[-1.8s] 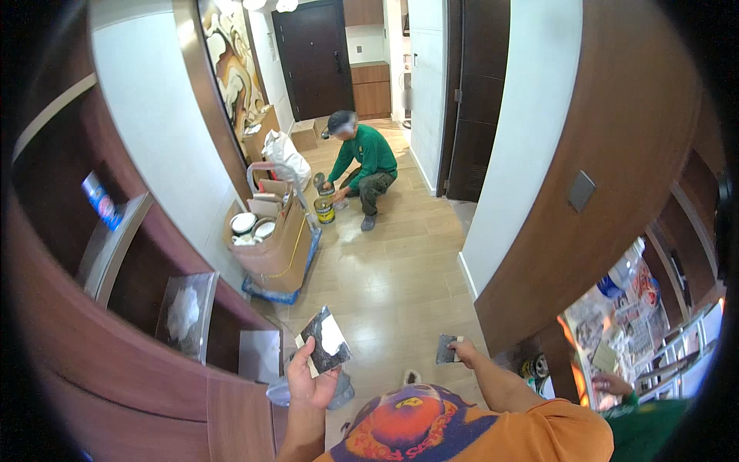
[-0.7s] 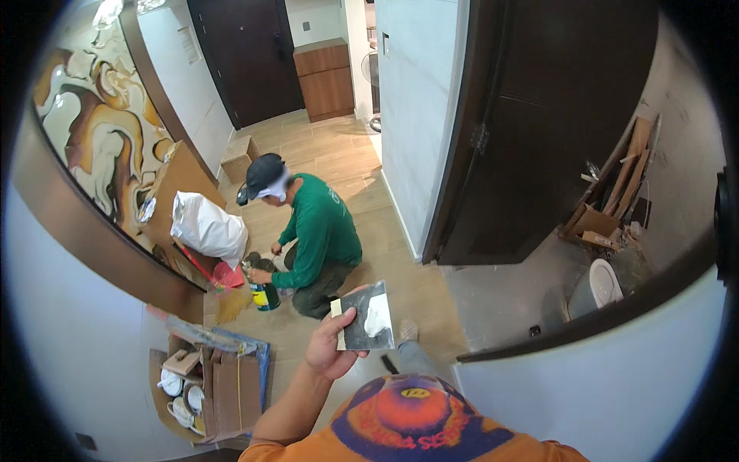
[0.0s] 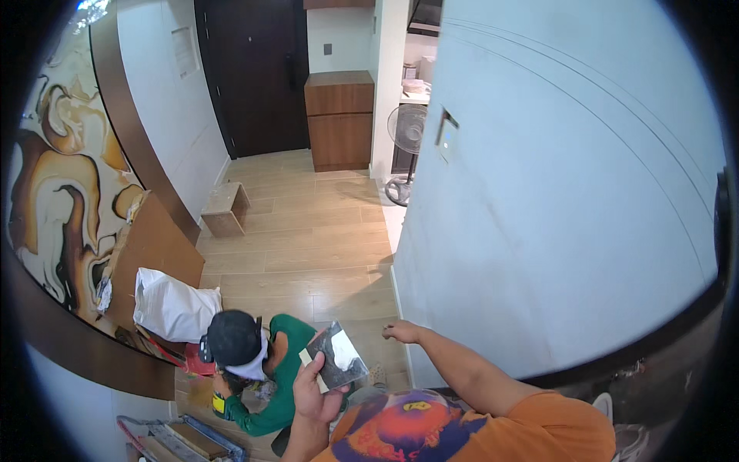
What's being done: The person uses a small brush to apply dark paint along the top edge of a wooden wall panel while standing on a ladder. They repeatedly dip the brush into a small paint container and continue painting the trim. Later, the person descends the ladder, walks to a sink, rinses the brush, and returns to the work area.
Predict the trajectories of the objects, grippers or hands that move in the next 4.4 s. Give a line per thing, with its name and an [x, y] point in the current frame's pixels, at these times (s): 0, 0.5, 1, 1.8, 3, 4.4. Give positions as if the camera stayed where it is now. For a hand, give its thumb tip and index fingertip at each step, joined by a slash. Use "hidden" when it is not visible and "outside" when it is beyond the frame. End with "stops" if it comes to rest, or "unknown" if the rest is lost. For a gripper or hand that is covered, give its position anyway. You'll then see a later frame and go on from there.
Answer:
narrower steel putty scraper with pale wooden grip: [335, 358] [290, 208] [286, 128] [401, 84] [474, 96] [474, 108]
wider steel putty scraper with pale wooden grip: [387, 330] [387, 265] [345, 183] [446, 202] [519, 135] [481, 104]
left hand: [316, 353]/[324, 331] [277, 200]/[283, 195] [279, 123]/[285, 123] [398, 79]/[404, 81] [471, 93]/[471, 95] [474, 106]/[471, 109]
right hand: [383, 334]/[383, 332] [383, 265]/[389, 272] [339, 185]/[343, 191] [449, 198]/[452, 202] [520, 133]/[520, 136] [483, 103]/[480, 102]

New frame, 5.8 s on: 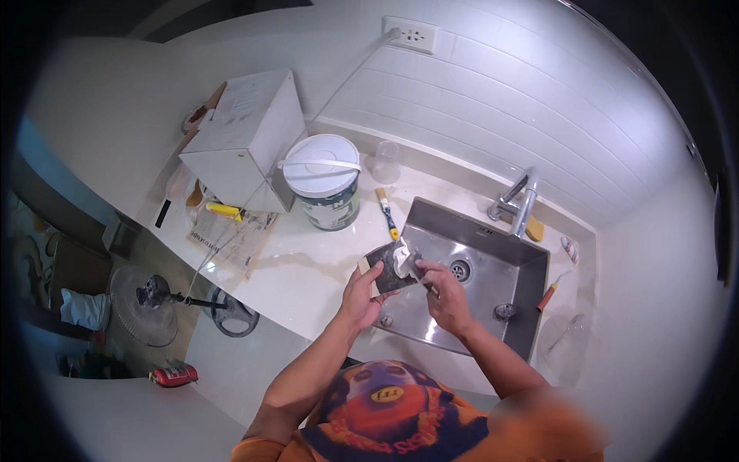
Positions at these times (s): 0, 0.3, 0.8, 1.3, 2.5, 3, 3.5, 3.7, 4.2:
narrower steel putty scraper with pale wooden grip: [389, 267] [411, 257] [408, 288] [258, 358] [269, 379] [266, 380] [249, 370] [253, 366] [270, 361]
wider steel putty scraper with pale wooden grip: [418, 270] [461, 264] [444, 284] [309, 261] [329, 291] [383, 274] [355, 279] [430, 289] hidden
left hand: [377, 263]/[382, 251] [402, 255]/[408, 241] [397, 283]/[401, 269] [247, 362]/[246, 351] [257, 381]/[257, 369] [253, 381]/[255, 370] [238, 370]/[240, 360] [240, 367]/[242, 355] [255, 361]/[255, 348]
right hand: [426, 295]/[418, 280] [458, 284]/[470, 261] [445, 299]/[449, 274] [329, 265]/[311, 260] [345, 283]/[340, 293] [385, 272]/[380, 280] [371, 273]/[355, 282] [439, 287]/[427, 289] [520, 237]/[524, 205]

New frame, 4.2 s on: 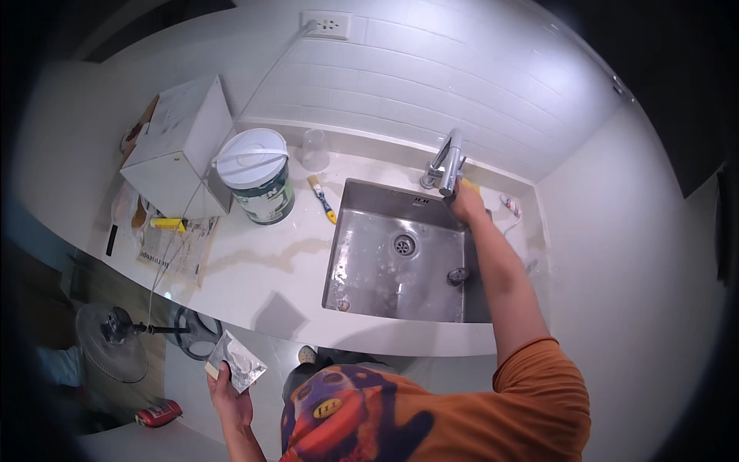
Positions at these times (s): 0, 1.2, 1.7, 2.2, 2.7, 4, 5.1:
narrower steel putty scraper with pale wooden grip: [236, 362] [249, 359] [245, 372] [255, 363] [244, 374] [119, 445] hidden
wider steel putty scraper with pale wooden grip: hidden [416, 232] [408, 234] [448, 216] [479, 201] [227, 243] [63, 291]
left hand: [221, 364]/[218, 352] [232, 362]/[230, 352] [230, 379]/[229, 369] [243, 367]/[240, 355] [234, 379]/[231, 366] [117, 450]/[115, 443] unknown
right hand: [456, 201]/[455, 171] [422, 238]/[424, 227] [425, 227]/[414, 224] [453, 173]/[453, 161] [477, 208]/[469, 198] [219, 239]/[210, 239] [61, 287]/[65, 293]

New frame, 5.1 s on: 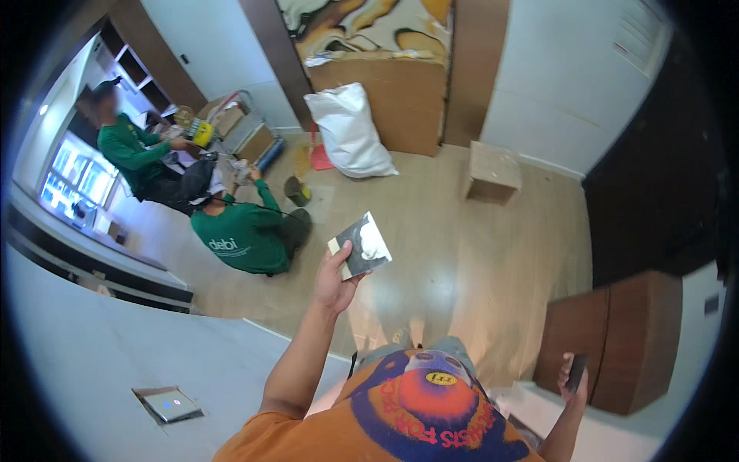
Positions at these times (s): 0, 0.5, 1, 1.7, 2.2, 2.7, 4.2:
narrower steel putty scraper with pale wooden grip: [360, 246] [331, 94] [319, 74] [332, 99] [323, 96] [323, 85] [331, 85]
wider steel putty scraper with pale wooden grip: [575, 372] [535, 195] [408, 85] [335, 86] [339, 84] [338, 76] [357, 81]
left hand: [349, 242]/[357, 234] [324, 92]/[327, 91] [315, 74]/[316, 75] [332, 101]/[334, 99] [323, 99]/[321, 99] [322, 87]/[324, 88] [324, 87]/[328, 88]
right hand: [579, 357]/[568, 358] [534, 183]/[529, 191] [411, 79]/[408, 78] [336, 87]/[338, 85] [341, 84]/[343, 81] [341, 76]/[341, 74] [353, 78]/[352, 82]

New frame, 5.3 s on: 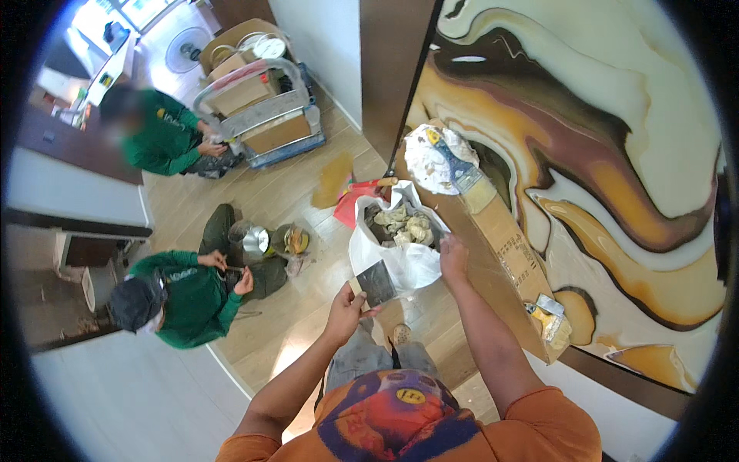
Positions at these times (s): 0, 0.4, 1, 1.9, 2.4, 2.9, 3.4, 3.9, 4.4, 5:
narrower steel putty scraper with pale wooden grip: [373, 285] [392, 334] [314, 457] hidden hidden hidden [91, 214] [71, 110] [82, 92] [73, 99]
wider steel putty scraper with pale wooden grip: [442, 241] [411, 338] outside [165, 442] [83, 354] [66, 266] [68, 166] [77, 98] [94, 74] [62, 118]
left hand: [364, 291]/[366, 281] [401, 354]/[391, 338] outside/[310, 454] [174, 455]/[163, 444] [116, 367]/[115, 358] [92, 250]/[95, 248] [90, 209]/[95, 212] [69, 118]/[72, 116] [78, 93]/[81, 89] [76, 92]/[76, 94]
right hand: [446, 242]/[444, 236] [432, 355]/[420, 342] outside [177, 448]/[176, 444] [88, 358]/[89, 358] [69, 270]/[70, 269] [68, 172]/[71, 169] [76, 102]/[78, 99] [92, 76]/[98, 72] [59, 126]/[66, 117]

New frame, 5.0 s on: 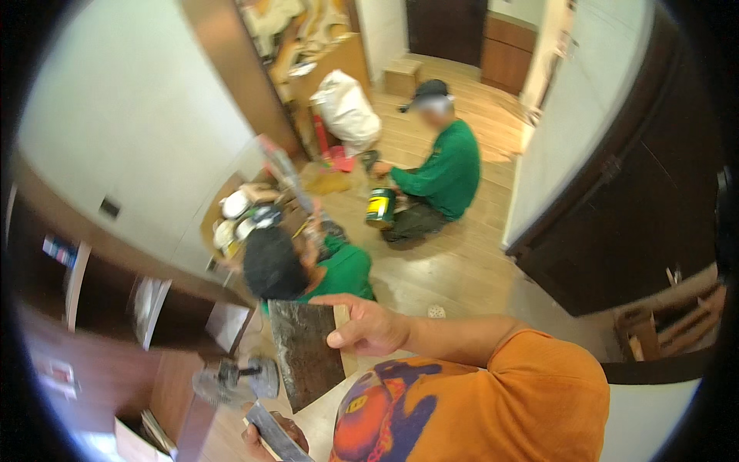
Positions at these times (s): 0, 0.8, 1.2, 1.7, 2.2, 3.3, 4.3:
narrower steel putty scraper with pale wooden grip: [275, 435] [521, 136] [508, 80] [492, 49] [411, 33] [340, 80] [381, 56]
wider steel putty scraper with pale wooden grip: [312, 350] [570, 84] [541, 36] [512, 39] [418, 20] [336, 79] [362, 60]
left hand: [254, 423]/[260, 414] [510, 123]/[514, 128] [497, 73]/[500, 75] [484, 48]/[484, 48] [408, 34]/[408, 34] [332, 81]/[338, 85] [387, 54]/[384, 58]
right hand: [336, 336]/[305, 303] [576, 86]/[574, 79] [546, 38]/[545, 35] [517, 39]/[515, 38] [424, 21]/[418, 18] [333, 78]/[330, 82] [363, 57]/[358, 63]

